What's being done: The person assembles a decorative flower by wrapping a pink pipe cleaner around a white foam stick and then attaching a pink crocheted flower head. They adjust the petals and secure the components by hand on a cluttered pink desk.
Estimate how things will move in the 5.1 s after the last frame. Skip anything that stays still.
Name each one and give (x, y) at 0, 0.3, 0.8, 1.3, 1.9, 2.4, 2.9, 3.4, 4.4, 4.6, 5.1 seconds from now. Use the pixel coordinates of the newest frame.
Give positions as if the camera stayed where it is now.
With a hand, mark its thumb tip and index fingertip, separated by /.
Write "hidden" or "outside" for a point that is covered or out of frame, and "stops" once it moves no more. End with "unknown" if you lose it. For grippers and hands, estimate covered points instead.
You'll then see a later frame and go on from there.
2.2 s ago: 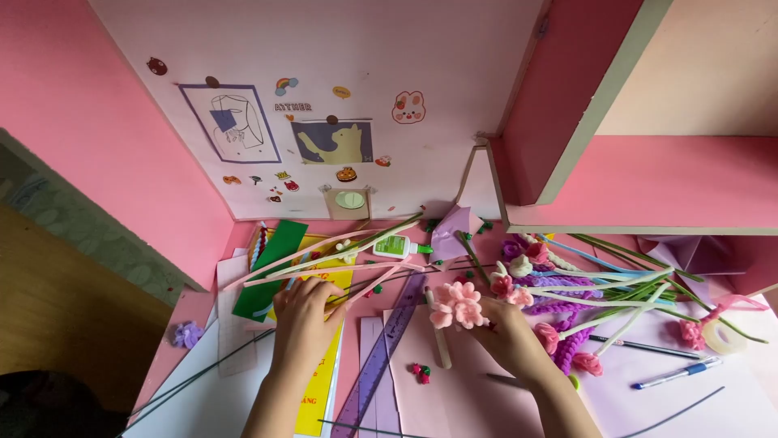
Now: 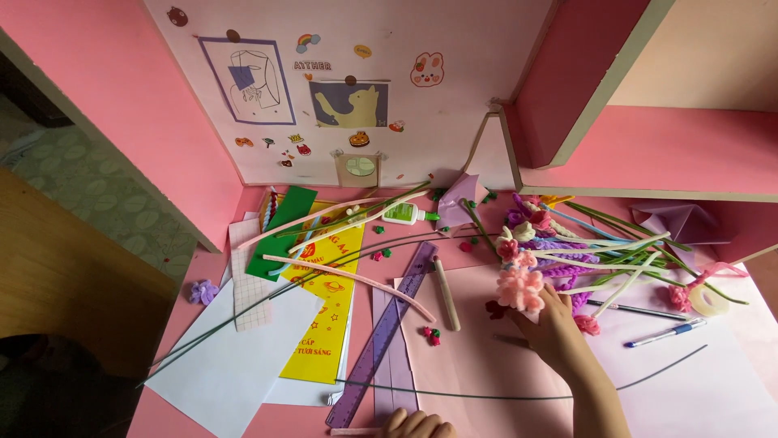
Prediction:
pink flower head with red center: (519, 288) (562, 287) (558, 306) (483, 356) (453, 368) (460, 377) (456, 380) (456, 385) (461, 386) (460, 373) (452, 372)
pink pipe cleaner: (371, 431) (370, 425) (421, 432) (441, 317) (423, 331) (472, 334) (486, 373) (469, 336) (477, 328) (431, 333) (461, 314)
left hand: (436, 430)/outside (442, 429)/outside outside/(416, 431) (444, 390)/(438, 351) (417, 373)/(425, 361) (439, 381)/(451, 358) (433, 374)/(442, 363) (426, 369)/(431, 370) (439, 373)/(433, 368) (421, 365)/(415, 343) (443, 364)/(448, 343)
right hand: (502, 318)/(501, 307) (514, 310)/(510, 309) (519, 321)/(505, 309) (452, 369)/(431, 370) (450, 380)/(426, 376) (454, 387)/(425, 365) (448, 384)/(427, 376) (447, 393)/(430, 358) (443, 388)/(436, 403) (460, 385)/(440, 399) (439, 376)/(425, 360)

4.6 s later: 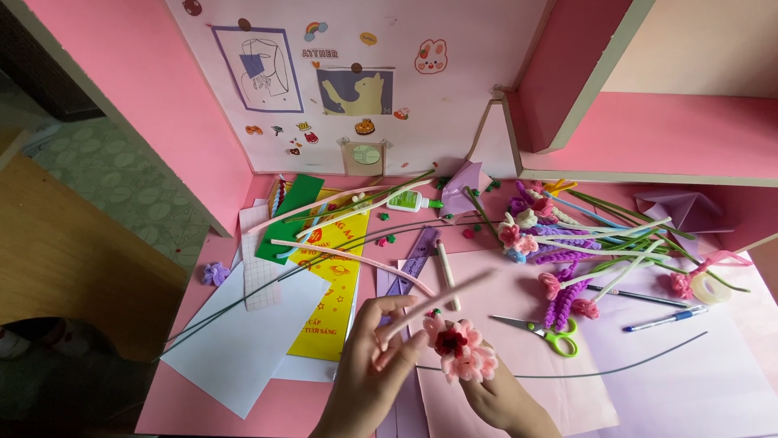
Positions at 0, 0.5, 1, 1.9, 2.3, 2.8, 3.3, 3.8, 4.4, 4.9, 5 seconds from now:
pink flower head with red center: (459, 348) (452, 345) (467, 336) (599, 267) (592, 257) (613, 240) (600, 258) (551, 251) stops
pink pipe cleaner: (432, 307) (461, 290) (455, 273) (418, 291) (421, 302) (493, 278) (478, 282) (466, 278) (465, 280) (468, 286) (476, 289)
left hand: (421, 335)/(416, 316) (442, 336)/(448, 318) (452, 325)/(459, 314) (425, 332)/(440, 330) (411, 330)/(423, 351) (497, 298)/(513, 304) (484, 301)/(493, 312) (468, 289)/(475, 289) (466, 287)/(474, 285) (474, 302)/(488, 298) (482, 308)/(495, 309)
right hand: (459, 358)/(441, 373) (439, 351)/(427, 336) (454, 344)/(443, 331) (564, 266)/(560, 253) (555, 257)/(554, 264) (570, 246)/(559, 256) (571, 271)/(561, 268) (536, 284)/(530, 269) (582, 281)/(552, 258) (551, 259)/(538, 257) (540, 264)/(527, 270)

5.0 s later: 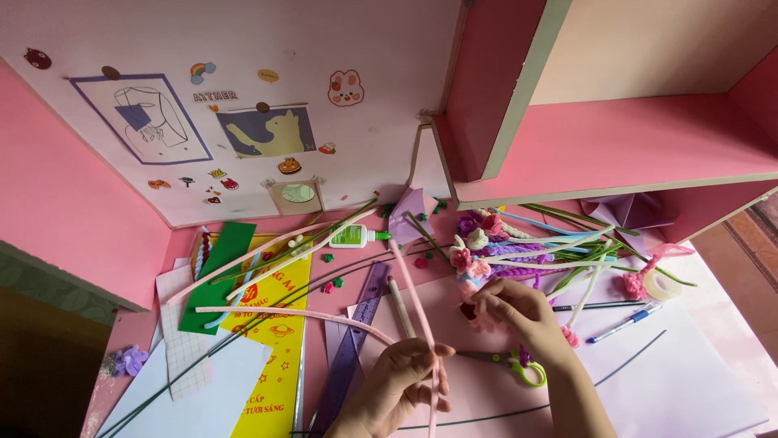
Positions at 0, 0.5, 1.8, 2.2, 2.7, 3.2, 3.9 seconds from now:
pink pipe cleaner: (427, 335) (498, 352) (409, 343) (351, 355) (349, 275) (362, 218) (410, 228)
white stick: (400, 308) (400, 308) (400, 308) (400, 308) (406, 321) (418, 249) (395, 238)
left hand: (434, 358)/(450, 353) (476, 413)/(476, 416) (408, 340)/(418, 368) (355, 318)/(384, 350) (344, 228)/(374, 203) (355, 230)/(368, 265) (396, 257)/(424, 212)
right hand: (489, 298)/(478, 305) (515, 285)/(496, 309) (482, 298)/(472, 248) (529, 259)/(447, 242) (413, 316)/(401, 304) (438, 257)/(435, 261) (446, 259)/(424, 213)

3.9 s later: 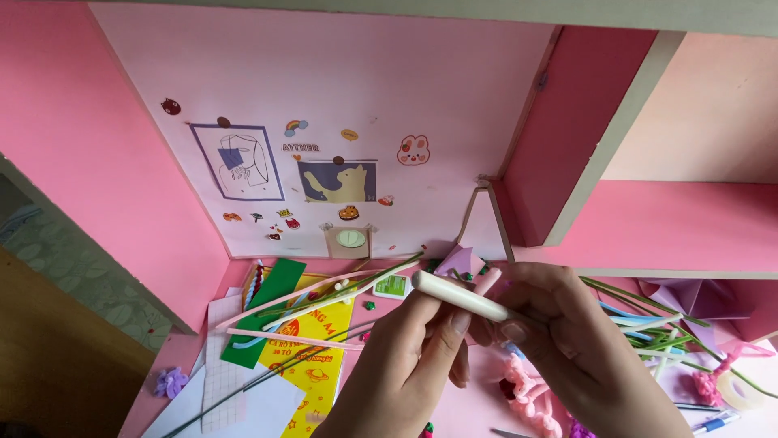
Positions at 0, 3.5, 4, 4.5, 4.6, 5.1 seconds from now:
pink pipe cleaner: (479, 290) (460, 403) (455, 392) (529, 409) (530, 404) (465, 361)
white stick: (462, 297) (513, 368) (506, 370) (496, 413) (494, 410) (448, 349)
right hand: (514, 327)/(494, 276) (539, 401)/(532, 400) (533, 395)/(523, 389) (543, 421)/(533, 417) (553, 417)/(545, 417) (479, 372)/(463, 372)

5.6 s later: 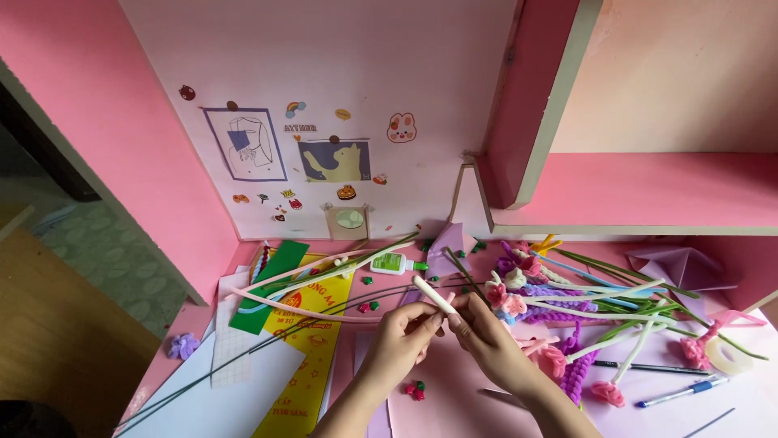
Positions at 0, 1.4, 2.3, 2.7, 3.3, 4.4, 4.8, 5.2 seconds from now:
pink pipe cleaner: (442, 307) (445, 312) (445, 313) (450, 311) (446, 317) (455, 319) (444, 319) (439, 353)
white stick: (435, 297) (429, 306) (428, 309) (430, 307) (426, 311) (433, 313) (436, 321) (416, 370)
left hand: (442, 315)/(450, 320) (437, 321)/(443, 322) (436, 324)/(441, 332) (438, 325)/(442, 335) (430, 331)/(432, 332) (449, 337)/(448, 331) (432, 327)/(438, 332) (439, 350)/(439, 353)
right hand: (451, 316)/(446, 322) (448, 323)/(441, 323) (444, 324)/(439, 321) (449, 328)/(445, 325) (452, 332)/(460, 326) (457, 324)/(455, 321) (451, 327)/(450, 320) (446, 360)/(441, 356)

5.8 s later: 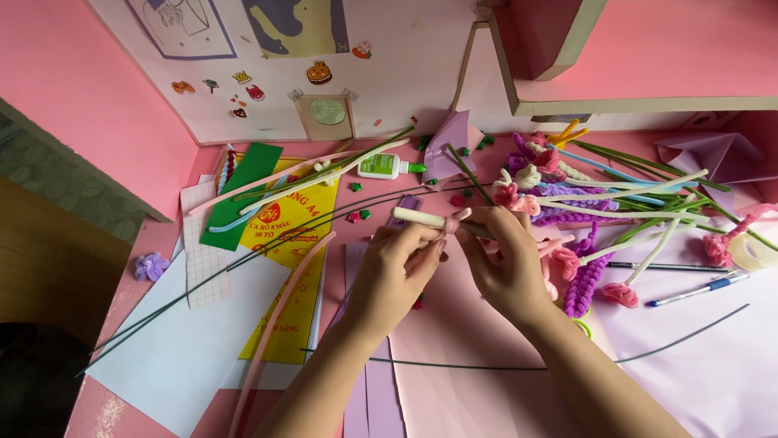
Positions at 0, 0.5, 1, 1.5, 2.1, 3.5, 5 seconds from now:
pink pipe cleaner: (451, 224) (441, 252) (452, 225) (434, 245) (451, 227) (437, 229) (449, 236)
white stick: (423, 219) (418, 266) (424, 224) (424, 226) (424, 229) (406, 222) (448, 246)
left hand: (443, 241)/(443, 241) (445, 250)/(431, 250) (447, 237)/(455, 248) (428, 242)/(422, 241) (422, 231)/(435, 239) (454, 237)/(453, 239) (448, 236)/(448, 266)
right hand: (455, 230)/(458, 218) (449, 253)/(445, 251) (454, 228)/(451, 222) (445, 247)/(447, 242) (457, 229)/(452, 224) (447, 233)/(448, 247) (446, 257)/(449, 240)

